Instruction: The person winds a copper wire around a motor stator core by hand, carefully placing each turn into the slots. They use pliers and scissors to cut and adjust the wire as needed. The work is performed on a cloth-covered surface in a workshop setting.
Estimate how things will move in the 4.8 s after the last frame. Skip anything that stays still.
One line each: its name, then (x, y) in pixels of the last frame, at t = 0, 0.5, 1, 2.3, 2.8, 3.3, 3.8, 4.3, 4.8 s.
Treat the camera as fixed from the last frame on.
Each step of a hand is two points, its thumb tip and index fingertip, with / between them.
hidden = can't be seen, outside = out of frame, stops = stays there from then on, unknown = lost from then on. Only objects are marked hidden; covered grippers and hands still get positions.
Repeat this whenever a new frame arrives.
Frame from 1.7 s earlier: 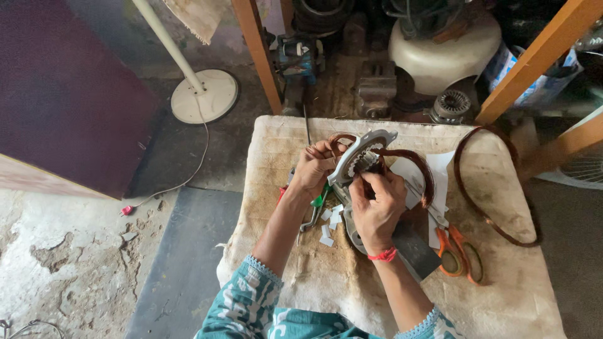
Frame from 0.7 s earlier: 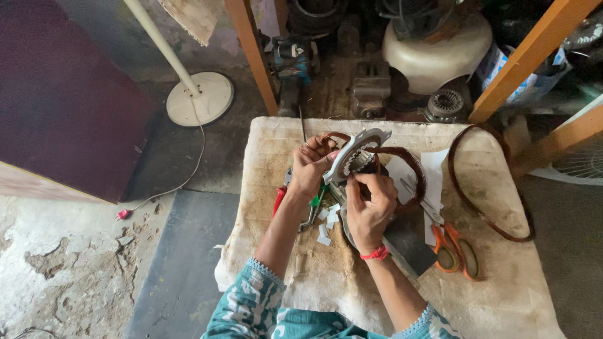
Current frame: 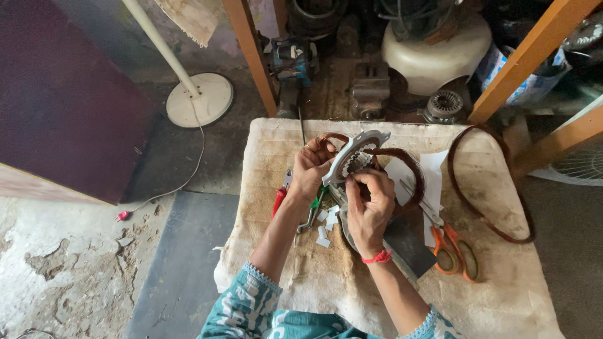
left hand: (338, 158)/(332, 149) (338, 158)/(334, 145) (334, 165)/(335, 147) (337, 162)/(334, 145) (334, 164)/(334, 148) (332, 165)/(326, 149) stops

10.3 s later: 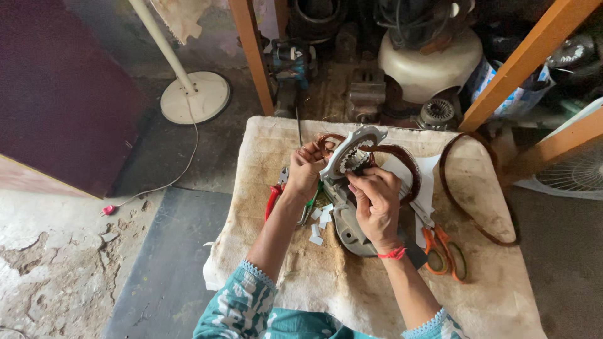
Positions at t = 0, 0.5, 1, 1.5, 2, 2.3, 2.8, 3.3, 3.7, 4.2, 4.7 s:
right hand: (350, 184)/(349, 175) (351, 189)/(355, 179) (358, 187)/(361, 178) (356, 185)/(357, 182) (353, 186)/(355, 181) (348, 181)/(352, 172) (350, 174)/(348, 175) (373, 185)/(375, 165) (365, 185)/(361, 171) (368, 181)/(361, 174) (374, 186)/(370, 181)

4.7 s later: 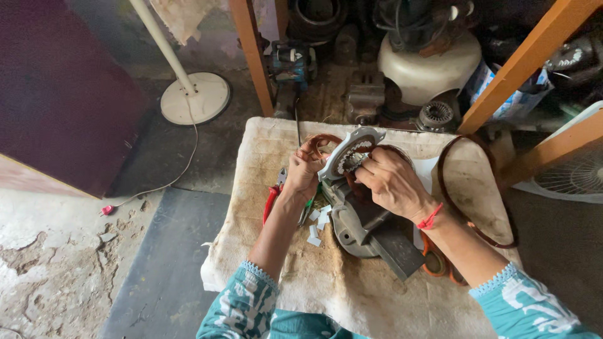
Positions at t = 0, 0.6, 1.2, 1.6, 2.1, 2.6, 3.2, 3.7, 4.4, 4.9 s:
right hand: (371, 185)/(367, 180) (377, 181)/(363, 173) (375, 182)/(370, 179) (399, 172)/(399, 161) (383, 167)/(369, 169) (376, 166)/(369, 167) (378, 164)/(368, 166) (354, 176)/(353, 170) (345, 173)/(347, 172) (345, 177)/(347, 175)

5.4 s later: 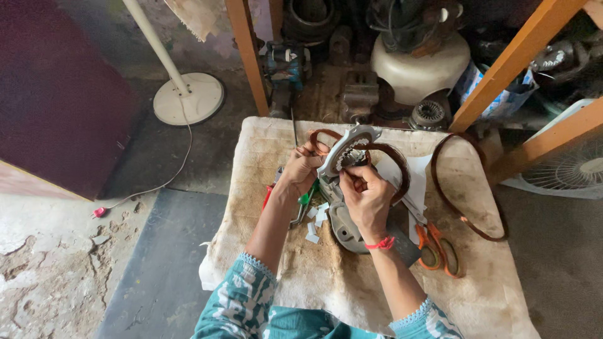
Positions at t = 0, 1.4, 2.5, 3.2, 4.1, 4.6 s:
right hand: (343, 172)/(346, 171) (345, 175)/(345, 172) (345, 174)/(346, 172) (345, 180)/(344, 173) (307, 222)/(307, 208) (307, 221)/(306, 217)

